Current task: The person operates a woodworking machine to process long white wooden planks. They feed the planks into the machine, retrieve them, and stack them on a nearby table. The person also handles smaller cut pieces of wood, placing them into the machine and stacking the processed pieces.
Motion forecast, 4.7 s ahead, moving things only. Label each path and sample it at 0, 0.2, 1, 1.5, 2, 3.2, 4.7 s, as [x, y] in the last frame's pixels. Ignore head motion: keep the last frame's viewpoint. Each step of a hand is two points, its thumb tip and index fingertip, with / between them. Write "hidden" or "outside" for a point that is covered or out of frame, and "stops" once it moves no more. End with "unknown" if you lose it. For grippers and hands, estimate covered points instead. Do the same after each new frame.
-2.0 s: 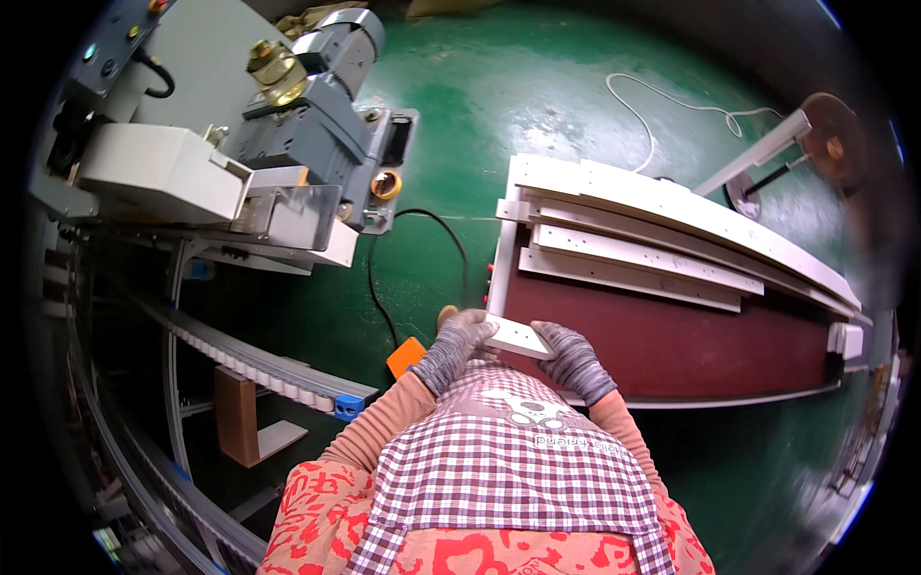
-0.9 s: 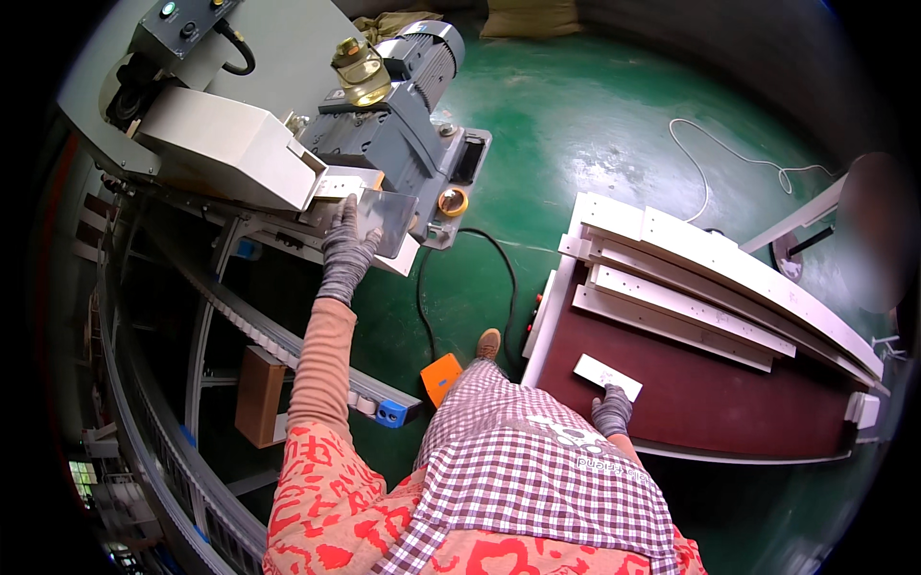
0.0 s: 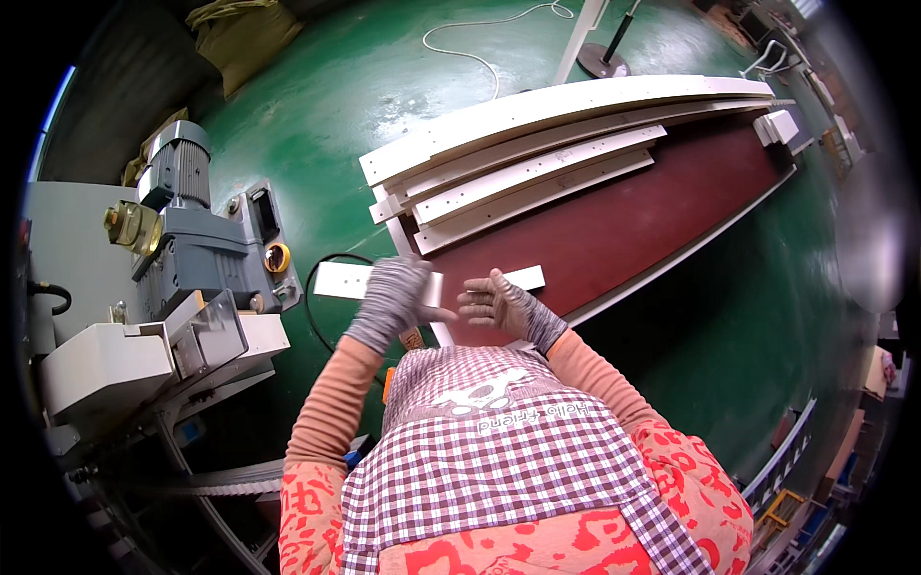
short white drilled wood piece: [512, 282] [509, 282] [488, 285] [460, 256] [460, 321] hidden hidden
short white drilled wood piece: [377, 285] [437, 304] [397, 359] [442, 297] [455, 294] [514, 279] [511, 281]
left hand: [446, 321]/[414, 275] [508, 354]/[479, 302] [426, 352]/[399, 322] [473, 257]/[426, 243] [443, 308]/[433, 296] [361, 357]/[351, 346] [295, 312]/[279, 266]
right hand: [491, 271]/[466, 289] [504, 281]/[501, 272] [484, 292]/[482, 277] [464, 294]/[439, 281] [463, 304]/[449, 287] [532, 295]/[525, 267] [490, 302]/[491, 267]

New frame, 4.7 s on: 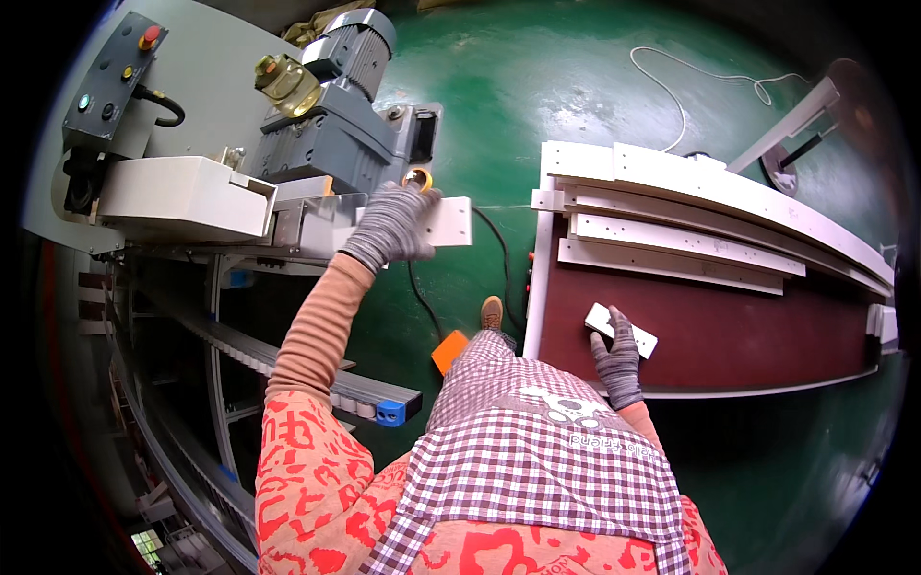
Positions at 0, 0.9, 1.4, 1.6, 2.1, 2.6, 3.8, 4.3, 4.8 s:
short white drilled wood piece: [622, 331] [630, 295] [645, 299] stops
short white wood piece: [413, 223] [607, 292] stops
short white wood piece: hidden hidden hidden hidden hidden hidden [280, 218] [306, 210] [462, 239]
left hand: [422, 250]/[428, 199] [495, 357]/[490, 327] [453, 345]/[445, 316] [433, 323]/[422, 296] [367, 284]/[345, 256] [348, 263]/[321, 236] [350, 258]/[308, 219] [304, 234]/[300, 191] [453, 265]/[465, 218]
right hand: [593, 338]/[613, 308] [639, 329]/[657, 290] [610, 323]/[619, 300] [569, 347]/[573, 323] [600, 347]/[605, 326] [594, 354]/[599, 332] [604, 346]/[607, 328] [602, 358]/[604, 339] [572, 334]/[585, 299]

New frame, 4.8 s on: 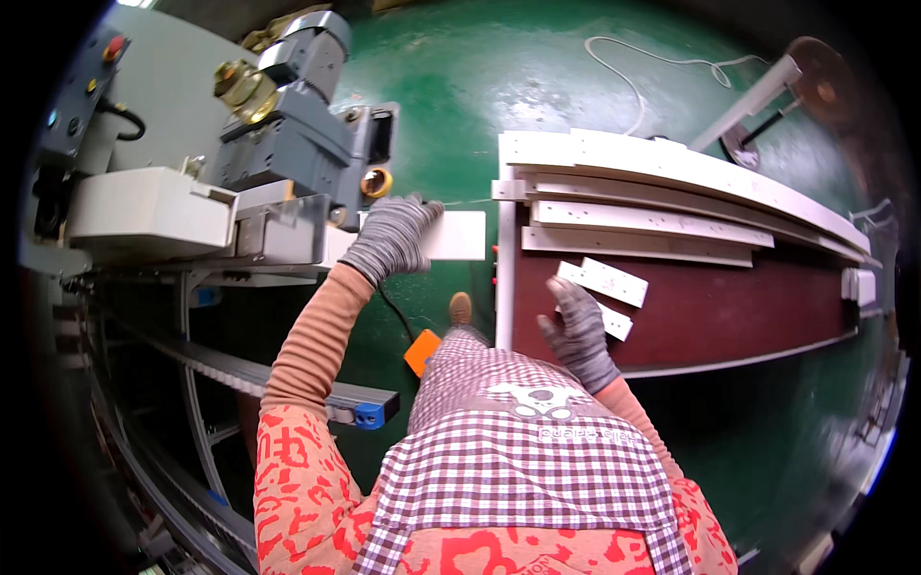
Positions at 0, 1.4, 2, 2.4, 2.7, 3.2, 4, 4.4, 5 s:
short white drilled wood piece: [609, 319] [580, 310] [605, 274] [604, 273] [601, 274] [608, 276] [621, 283] stops
short white wood piece: [423, 234] [611, 284] [587, 270] [587, 270] hidden hidden hidden hidden hidden
long white drilled plank: hidden hidden hidden hidden hidden [247, 226] [316, 209] [447, 261] [568, 333]
left hand: [416, 261]/[424, 213] [463, 361]/[454, 331] [474, 359]/[468, 342] [470, 357]/[465, 349] [468, 357]/[464, 351] [453, 342]/[446, 319] [373, 227]/[345, 175] [553, 315]/[541, 251] [572, 356]/[583, 321]
right hand: [543, 320]/[552, 284] [585, 315]/[586, 287] [614, 300]/[622, 265] [622, 302]/[620, 256] [623, 300]/[619, 260] [622, 301]/[617, 263] [577, 292]/[595, 244] [565, 299]/[564, 245] [617, 367]/[626, 329]

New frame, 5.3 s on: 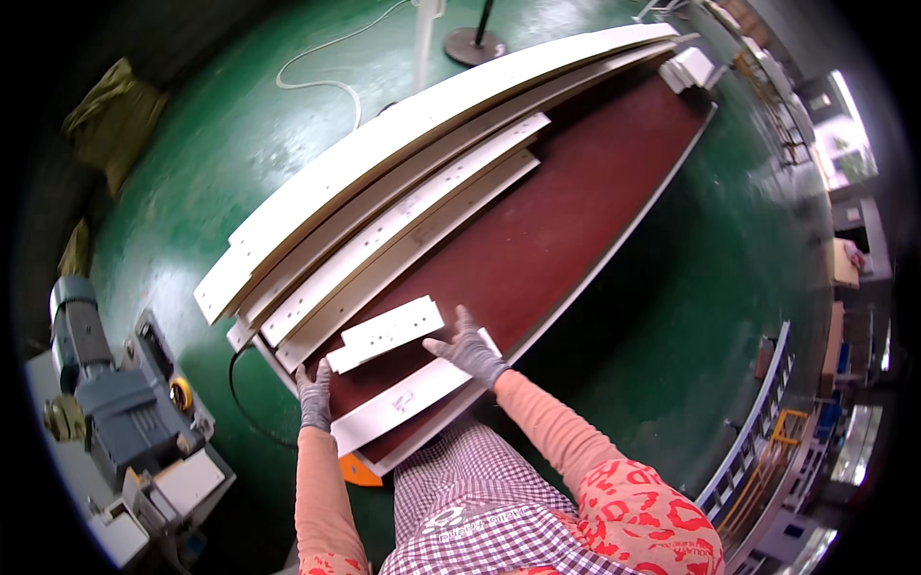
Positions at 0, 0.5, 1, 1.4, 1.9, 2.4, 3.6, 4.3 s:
short white drilled wood piece: [393, 329] [471, 272] [589, 154] [579, 109] stops
short white wood piece: [344, 359] [420, 307] [555, 174] [546, 131] [530, 143] hidden hidden hidden
left hand: [331, 361]/[306, 364] [423, 305]/[390, 311] [554, 199]/[527, 193] [543, 159]/[505, 154] [592, 169]/[569, 169] [666, 108]/[666, 120] [664, 99]/[666, 109] [648, 338]/[631, 329]
right hand: [429, 349]/[458, 311] [484, 270]/[496, 258] [593, 160]/[593, 160] [565, 117]/[567, 121] [669, 140]/[647, 150] [712, 103]/[699, 106] [688, 87]/[679, 88] [589, 179]/[582, 202]

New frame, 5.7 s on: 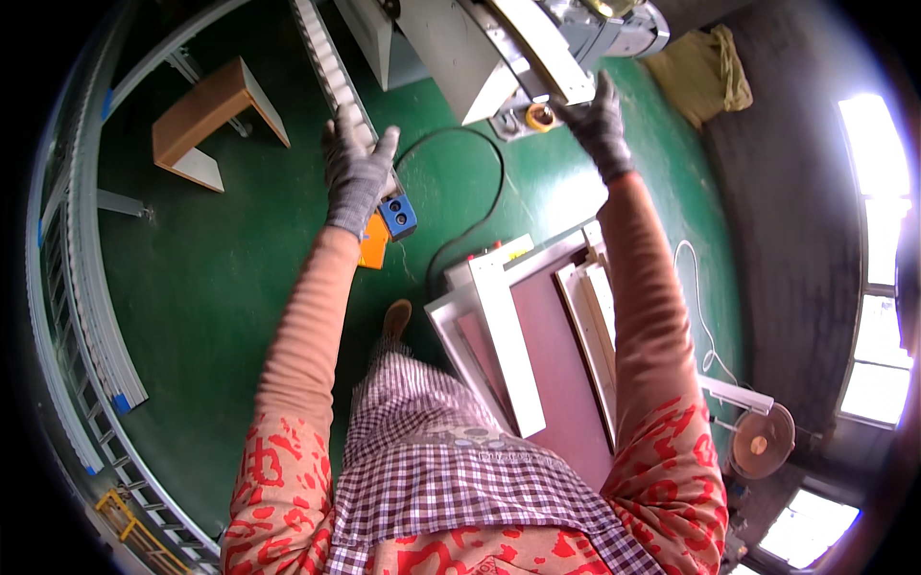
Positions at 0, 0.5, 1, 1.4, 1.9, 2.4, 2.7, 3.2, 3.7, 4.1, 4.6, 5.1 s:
long white drilled plank: [508, 342] [508, 342] [508, 342] [493, 371] [498, 372] [544, 381] hidden hidden hidden hidden hidden hidden
long white drilled plank: [544, 43] [548, 73] [536, 306] [475, 346] [480, 353] [537, 357] stops
long white drilled plank: hidden hidden hidden hidden hidden hidden hidden hidden hidden [514, 20] [528, 48] [563, 133]
left hand: [386, 141]/[338, 109] [376, 139]/[340, 101] [503, 301]/[549, 266] [464, 324]/[510, 309] [477, 335]/[517, 323] [494, 359]/[530, 335] [450, 339]/[465, 302] [409, 153]/[409, 104] [401, 148]/[389, 111] [406, 151]/[396, 116] [397, 147]/[392, 120] [427, 131]/[420, 83]
right hand: [546, 107]/[597, 73] [572, 154]/[603, 108] [554, 398]/[588, 362] [499, 405]/[525, 377] [520, 403]/[529, 384] [511, 420]/[538, 409] [446, 428]/[464, 409] [545, 349]/[559, 335] [541, 174]/[575, 148] [521, 98]/[568, 71] [510, 83]/[557, 50] [574, 259]/[612, 207]

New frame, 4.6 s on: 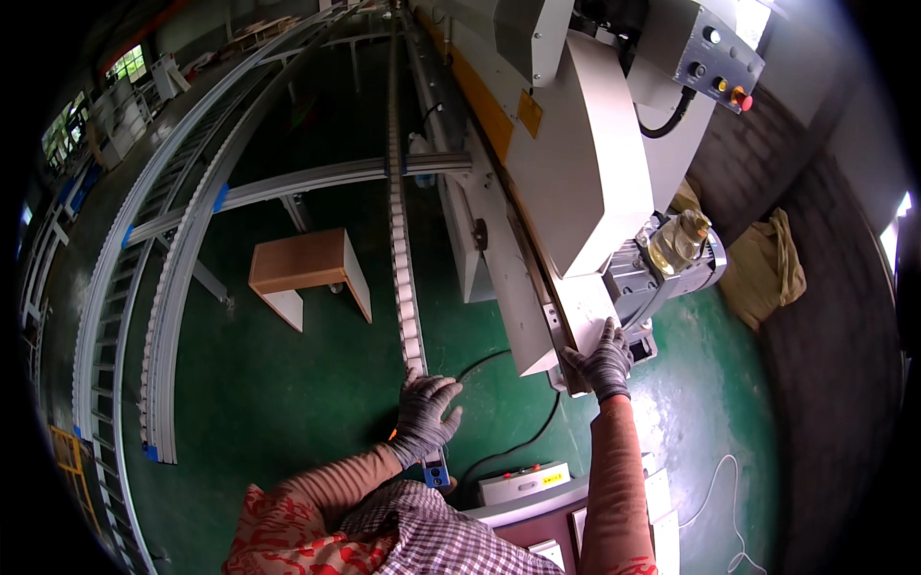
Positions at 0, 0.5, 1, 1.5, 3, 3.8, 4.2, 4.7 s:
long white drilled plank: [590, 323] [599, 420] outside outside hidden hidden hidden hidden
long white drilled plank: hidden hidden hidden hidden hidden hidden [588, 302] [593, 330]
left hand: [457, 410]/[458, 387] [484, 405]/[486, 366] [506, 483]/[513, 474] [518, 535]/[524, 514] [466, 435]/[471, 422] [465, 442]/[468, 436] [462, 444]/[468, 437] [457, 439]/[465, 433]
right hand: [568, 356]/[618, 320] [584, 516]/[631, 476] outside outside [580, 444]/[592, 429] [573, 378]/[612, 352] [572, 359]/[624, 327] [578, 384]/[624, 336]

